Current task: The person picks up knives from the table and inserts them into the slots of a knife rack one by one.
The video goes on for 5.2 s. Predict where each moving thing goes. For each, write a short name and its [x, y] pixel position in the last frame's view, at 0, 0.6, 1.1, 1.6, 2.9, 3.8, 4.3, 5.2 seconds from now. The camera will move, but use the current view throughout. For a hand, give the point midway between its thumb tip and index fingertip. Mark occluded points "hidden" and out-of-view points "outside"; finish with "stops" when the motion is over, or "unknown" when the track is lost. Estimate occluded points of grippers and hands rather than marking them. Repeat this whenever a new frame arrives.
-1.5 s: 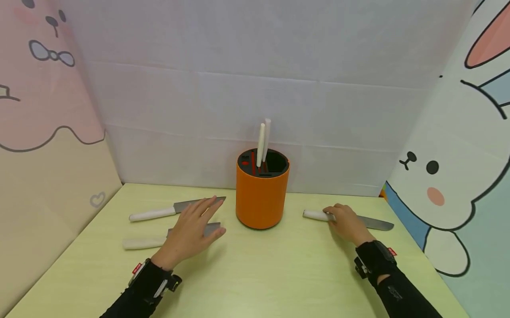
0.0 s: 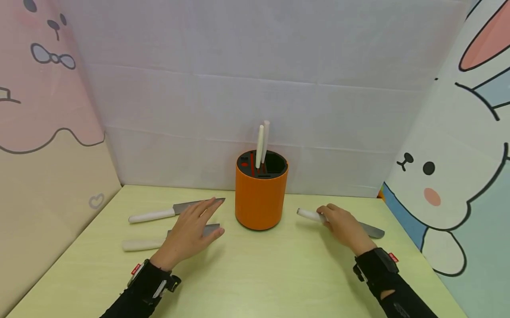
white-handled kitchen knife: [339, 223] [314, 212] [309, 207] [296, 205] [275, 210] stops
left hand: [221, 216] [221, 216] [222, 215] [227, 216] [231, 217] [261, 187] [274, 183] [279, 188]
right hand: [319, 219] [310, 213] [303, 207] [292, 204] [275, 200] [270, 203] stops

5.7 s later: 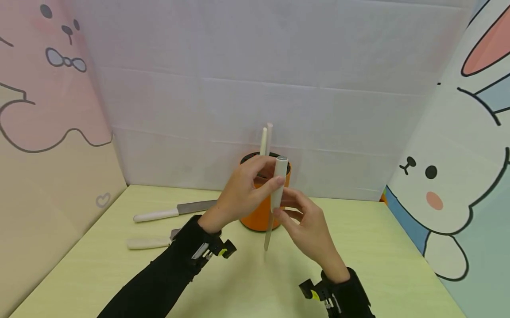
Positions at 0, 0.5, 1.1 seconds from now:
white-handled kitchen knife: [276, 201] [278, 174] [279, 127]
left hand: [283, 175] [285, 138] [286, 82]

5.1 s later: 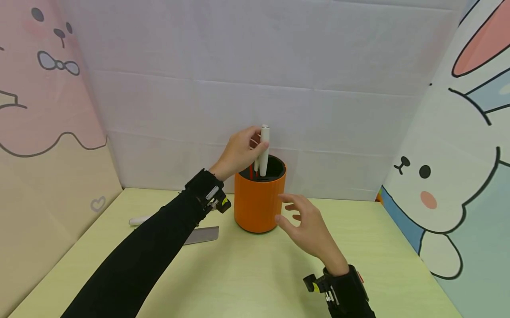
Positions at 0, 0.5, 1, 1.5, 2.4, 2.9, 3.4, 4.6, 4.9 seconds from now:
white-handled rectangular cleaver: [192, 237] [192, 237] [192, 237] [192, 237] [192, 237] [192, 237] [192, 237] [171, 239] [172, 240]
left hand: [266, 139] [256, 141] [234, 168] [214, 215] [211, 233] [205, 233] [174, 236] [156, 248] [157, 249]
right hand: [276, 207] [279, 206] [288, 210] [294, 219] [284, 233] stops

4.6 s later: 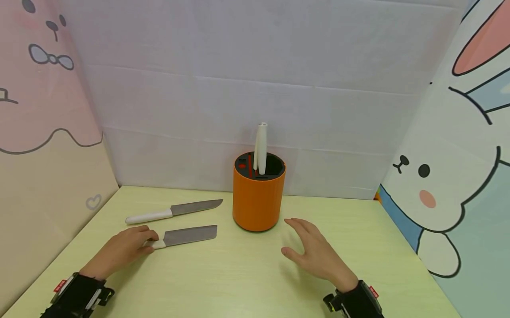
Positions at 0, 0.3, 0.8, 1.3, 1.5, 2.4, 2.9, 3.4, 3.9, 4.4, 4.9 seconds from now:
white-handled rectangular cleaver: [170, 239] [171, 240] [180, 243] [202, 245] [213, 246] [250, 251] [265, 252] [274, 255] stops
left hand: [154, 248] [155, 249] [164, 251] [187, 251] [198, 251] [235, 254] [252, 255] [261, 257] [263, 259] [262, 258] [252, 240]

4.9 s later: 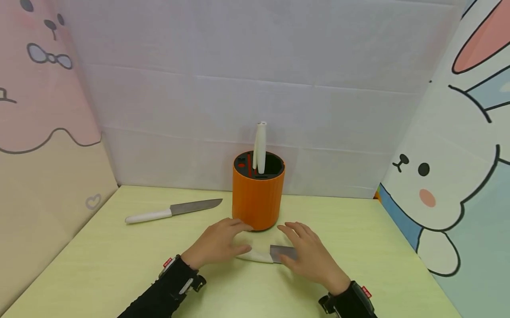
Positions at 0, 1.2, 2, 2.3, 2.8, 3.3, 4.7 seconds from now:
white-handled rectangular cleaver: [275, 255] [276, 256] [279, 253] [281, 247] [274, 232] [272, 225] [272, 217]
left hand: [251, 240] [234, 222] stops
right hand: [278, 242] [253, 257] [257, 251] [261, 240] [266, 228] [266, 219] [272, 210]

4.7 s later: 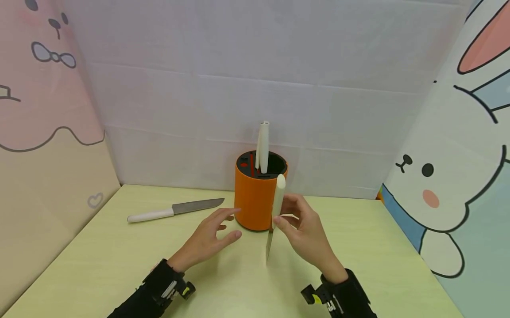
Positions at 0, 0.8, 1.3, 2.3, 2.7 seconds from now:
white-handled rectangular cleaver: [275, 217] [274, 217] [275, 217] [261, 184] [254, 146]
left hand: [239, 222] [263, 195] [279, 189] [265, 151] [259, 104]

